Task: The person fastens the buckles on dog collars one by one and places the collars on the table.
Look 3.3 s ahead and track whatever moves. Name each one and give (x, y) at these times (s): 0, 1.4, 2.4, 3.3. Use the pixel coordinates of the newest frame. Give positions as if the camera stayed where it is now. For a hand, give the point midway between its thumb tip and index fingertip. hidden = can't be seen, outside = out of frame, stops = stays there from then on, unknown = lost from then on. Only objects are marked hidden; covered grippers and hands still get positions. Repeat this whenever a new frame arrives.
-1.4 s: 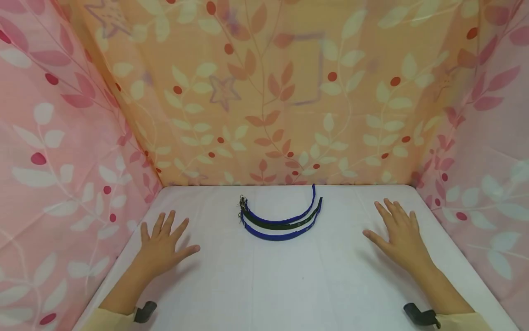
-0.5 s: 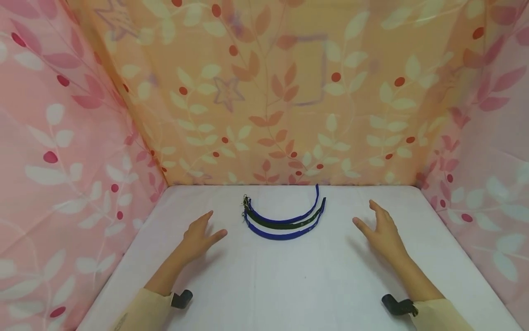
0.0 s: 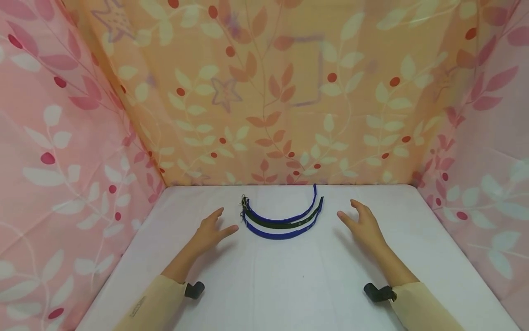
left hand: (228, 218) (244, 214) (242, 218) (244, 225)
right hand: (346, 208) (322, 204) (321, 211) (328, 208)

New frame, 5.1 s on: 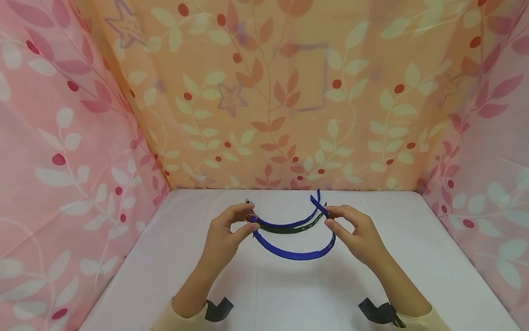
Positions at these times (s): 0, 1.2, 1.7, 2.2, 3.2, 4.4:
blue dog collar: (295, 255) (297, 255) (296, 262) (298, 257) (296, 265) (291, 253)
left hand: (255, 219) (271, 236) (282, 246) (282, 245) (287, 250) (270, 234)
right hand: (325, 218) (310, 242) (300, 250) (303, 248) (294, 252) (298, 246)

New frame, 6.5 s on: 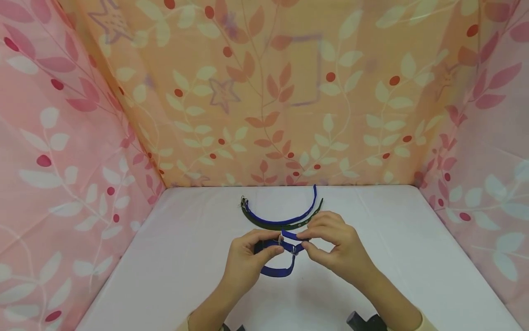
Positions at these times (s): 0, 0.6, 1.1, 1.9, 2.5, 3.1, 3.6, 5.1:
blue dog collar: (279, 257) (278, 262) (280, 263) (283, 260) (290, 259) (291, 257) (290, 256) (287, 257)
left hand: (282, 243) (283, 246) (284, 247) (280, 243) (275, 239) (267, 233) (260, 228) (283, 242)
right hand: (301, 244) (297, 251) (291, 252) (289, 247) (291, 246) (291, 245) (293, 244) (294, 241)

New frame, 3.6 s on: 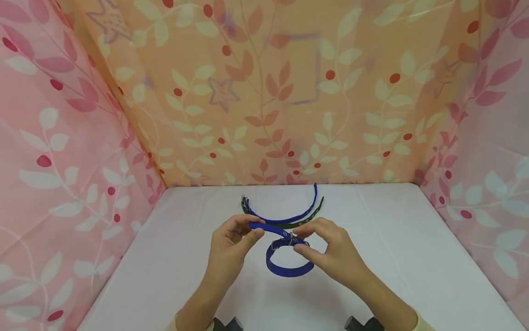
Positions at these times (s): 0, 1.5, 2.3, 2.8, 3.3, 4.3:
left hand: (260, 227) (283, 240) (286, 244) (281, 243) (283, 246) (284, 248)

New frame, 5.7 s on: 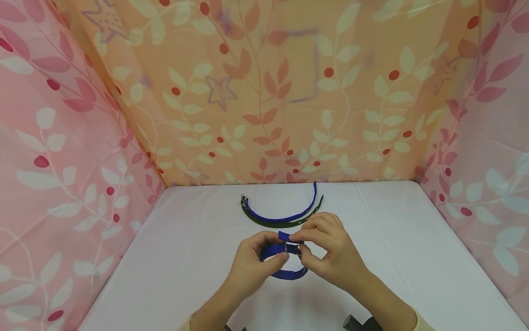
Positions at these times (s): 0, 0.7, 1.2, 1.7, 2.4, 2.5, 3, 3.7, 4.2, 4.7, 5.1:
blue dog collar: (285, 258) (287, 262) (286, 264) (286, 264) (287, 257) (287, 257) (281, 249) (283, 238) (288, 229) (290, 234) (290, 235)
left hand: (287, 249) (286, 250) (286, 249) (287, 249) (285, 247) (286, 247) (273, 236) (264, 233) (262, 224) (266, 228) (266, 228)
right hand: (296, 244) (300, 246) (301, 249) (298, 249) (294, 244) (293, 246) (299, 250) (307, 236) (312, 234) (312, 247) (307, 232)

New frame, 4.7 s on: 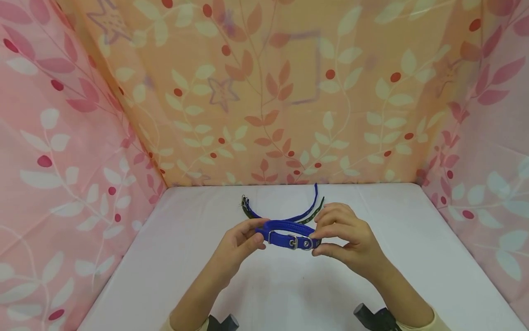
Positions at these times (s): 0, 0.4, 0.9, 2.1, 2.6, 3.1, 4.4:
blue dog collar: (290, 235) (291, 236) (289, 233) (250, 232) (237, 235) (229, 235) (228, 236)
left hand: (267, 230) (266, 230) (266, 228) (230, 233) (217, 234) (211, 235) (209, 236)
right hand: (313, 249) (307, 233) (305, 233) (264, 232) (249, 235) (240, 236) (237, 239)

